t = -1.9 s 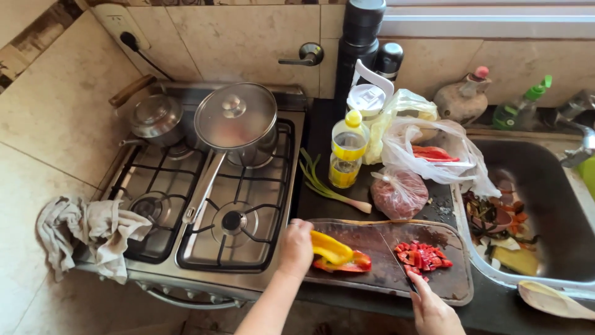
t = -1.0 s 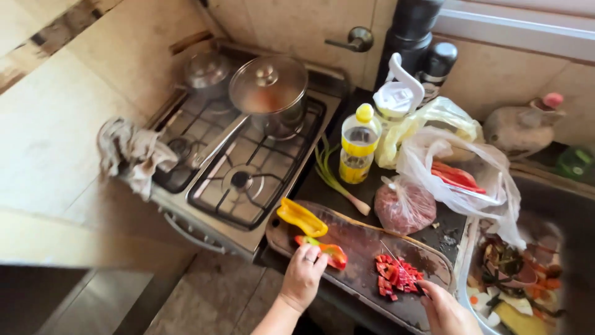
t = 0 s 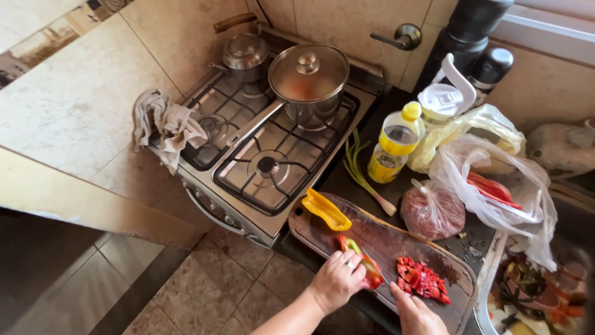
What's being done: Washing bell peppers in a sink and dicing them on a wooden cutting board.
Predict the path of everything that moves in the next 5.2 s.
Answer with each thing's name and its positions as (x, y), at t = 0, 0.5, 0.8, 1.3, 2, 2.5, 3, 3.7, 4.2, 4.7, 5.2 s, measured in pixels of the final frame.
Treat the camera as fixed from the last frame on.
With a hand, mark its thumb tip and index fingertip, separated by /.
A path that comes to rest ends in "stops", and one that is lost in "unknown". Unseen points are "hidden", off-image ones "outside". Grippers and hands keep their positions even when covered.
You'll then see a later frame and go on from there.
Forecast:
kitchen knife: (379, 273) (378, 267) (371, 261) (378, 269) (374, 272) (373, 268) (397, 296) (366, 255) (383, 279) (399, 291) (372, 266)
red-green bell pepper piece: (362, 261) (367, 257) (368, 254) (368, 257) (370, 261) (371, 258) (373, 265) (372, 254) (377, 262) stops
left hand: (371, 283)/(363, 268) (384, 278)/(372, 264) (381, 271)/(368, 264) (378, 274)/(369, 263) (376, 274)/(367, 266) (375, 272)/(368, 263) (379, 276)/(371, 267) (374, 270)/(368, 268) (380, 273)/(373, 268) (377, 272)/(377, 268) (375, 269)/(373, 269)
right hand: (400, 306)/(394, 284) (402, 302)/(383, 273) (391, 293)/(377, 265) (405, 310)/(386, 277) (398, 309)/(377, 273) (399, 305)/(377, 270) outside/(405, 303) (386, 288)/(367, 258) (416, 320)/(389, 282) outside/(406, 298) (405, 306)/(377, 274)

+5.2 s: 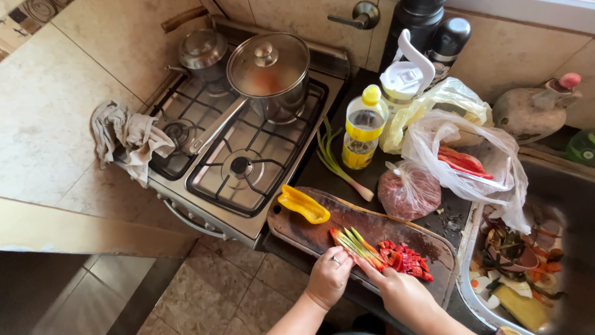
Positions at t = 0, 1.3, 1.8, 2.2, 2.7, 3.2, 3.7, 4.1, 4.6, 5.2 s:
kitchen knife: (353, 254) (409, 283) (386, 264) (379, 263) (378, 274) (373, 257) (369, 243) (366, 269) (364, 262) (359, 253)
red-green bell pepper piece: (356, 248) (369, 260) (366, 243) (366, 244) (369, 245) (368, 245) (369, 243) (364, 244) stops
left hand: (353, 258)/(352, 258) (359, 264)/(367, 242) (362, 262)/(359, 228) (365, 252)/(366, 232) (362, 246)/(365, 233) (363, 248)/(365, 232) (364, 249)/(362, 233) (359, 254)/(356, 230) (353, 241)/(356, 234) (349, 240)/(351, 237)
right hand: (389, 289)/(359, 261) outside/(419, 300) (396, 309)/(388, 274) (380, 309)/(377, 271) (374, 320)/(377, 281) (370, 310)/(374, 268) (368, 294)/(367, 257) (366, 319)/(367, 278) (363, 310)/(365, 270) (358, 301)/(360, 262)

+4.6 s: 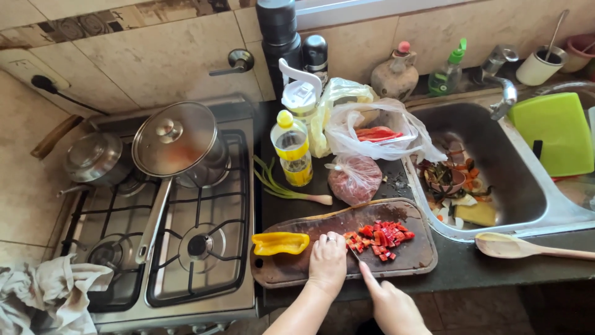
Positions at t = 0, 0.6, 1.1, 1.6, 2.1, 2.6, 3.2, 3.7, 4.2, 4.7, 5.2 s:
kitchen knife: (357, 257) (349, 252) (336, 242) (350, 247) (340, 253) (357, 251) (348, 248) (353, 261) (349, 255) (338, 245) (345, 260)
left hand: (339, 245)/(337, 238) (335, 246)/(335, 243) (335, 249)/(331, 247) (339, 260)/(327, 243) (329, 252)/(327, 246) (344, 247)/(341, 244) (341, 249)/(340, 243) (339, 253)/(337, 247) (341, 256)/(335, 246) (337, 252)/(333, 250) (330, 257)/(329, 250)
right hand: (382, 298)/(362, 263) (374, 294)/(354, 259) (363, 287)/(344, 254) (378, 293)/(355, 257) (366, 296)/(345, 261) (385, 298)/(363, 262) (376, 293)/(355, 257) (381, 301)/(358, 265) (375, 295)/(354, 261) (367, 293)/(346, 256) (375, 304)/(350, 266)

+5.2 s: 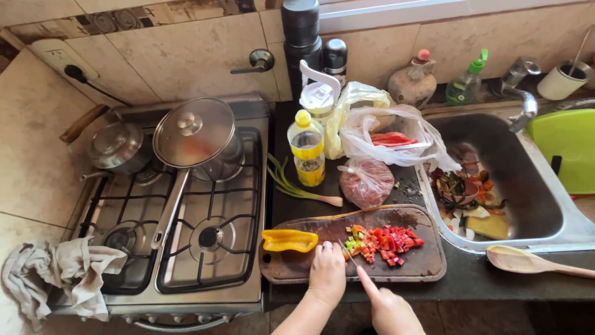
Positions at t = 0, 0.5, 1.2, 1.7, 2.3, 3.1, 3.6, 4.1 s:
kitchen knife: (353, 262) (353, 264) (347, 259) (348, 259) (328, 257) (335, 257) (364, 277) (332, 262)
yellow bell pepper piece: (289, 241) (289, 241) (289, 241) (291, 239) (312, 254) (309, 253) (319, 253) (314, 259)
left hand: (338, 258)/(337, 251) (340, 256)/(337, 251) (337, 253)/(335, 256) (310, 254)/(305, 241) (322, 267)/(321, 265) (318, 265)/(322, 263) (324, 268)/(328, 262) (310, 265)/(313, 260)
right hand: (382, 308)/(358, 268) (382, 309)/(359, 269) (377, 305)/(354, 265) (384, 301)/(357, 266) (361, 276)/(334, 259) (371, 276)/(340, 259) (401, 300)/(372, 275) (373, 285)/(341, 265)

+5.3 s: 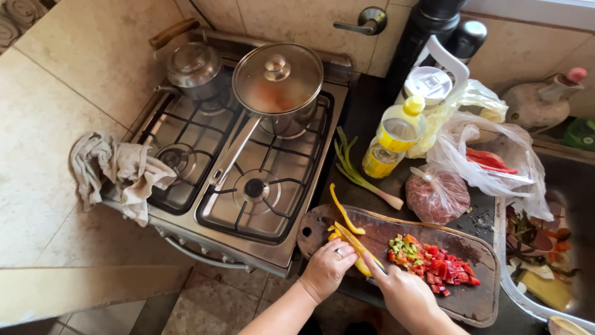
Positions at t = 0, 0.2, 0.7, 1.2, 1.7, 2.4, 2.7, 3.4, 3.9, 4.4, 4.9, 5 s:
kitchen knife: (360, 251) (376, 267) (405, 291) (347, 247) (356, 252) (388, 280) (351, 254) (384, 277) (367, 274) (340, 247) (346, 253) (345, 252)
left hand: (350, 256)/(359, 254) (350, 255)/(360, 254) (350, 258)/(359, 255) (351, 257)/(353, 259) (349, 258)/(355, 257) (353, 259)/(356, 257) (355, 261)/(350, 260) (355, 260)/(352, 258) (352, 263)/(351, 261) (347, 259)/(344, 259) stops
right hand: (393, 285)/(365, 254) (411, 307)/(384, 273) outside/(416, 299) (376, 279)/(351, 251) (388, 286)/(360, 257) (422, 331)/(402, 293) (382, 288)/(357, 259) (424, 318)/(392, 282) (396, 314)/(378, 282) (369, 275)/(346, 251) (377, 285)/(351, 257) (376, 285)/(350, 257)

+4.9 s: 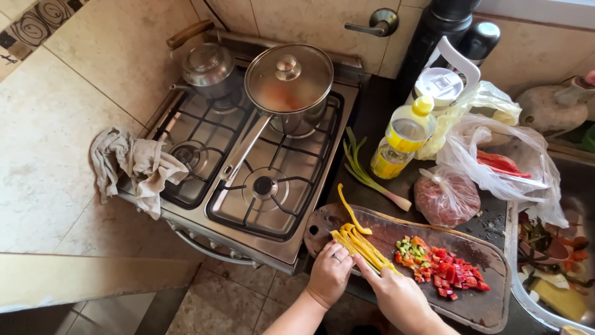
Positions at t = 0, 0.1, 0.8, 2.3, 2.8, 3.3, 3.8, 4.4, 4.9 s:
kitchen knife: (352, 252) (352, 252) (365, 259) (436, 275) (411, 300) (405, 259) (393, 246) (390, 248) (387, 262)
yellow bell pepper piece: (363, 248) (363, 247) (364, 248) (369, 255) (375, 261) (363, 241) (359, 243) (356, 246) (353, 244)
curved yellow pepper strip: (351, 211) (351, 211) (351, 211) (372, 220) hidden hidden hidden hidden hidden
left hand: (352, 257)/(352, 257) (351, 257)/(352, 256) (357, 254)/(354, 258) (354, 211)/(358, 218) (372, 279)/(389, 253) (378, 259)/(377, 232) (368, 253)/(384, 239) stops
right hand: (384, 286)/(357, 257) (382, 286)/(357, 257) (395, 295)/(369, 263) (450, 328)/(448, 295) outside/(415, 307) (400, 308)/(404, 270) (396, 300)/(395, 260) (396, 300)/(391, 262) (397, 317)/(391, 273)

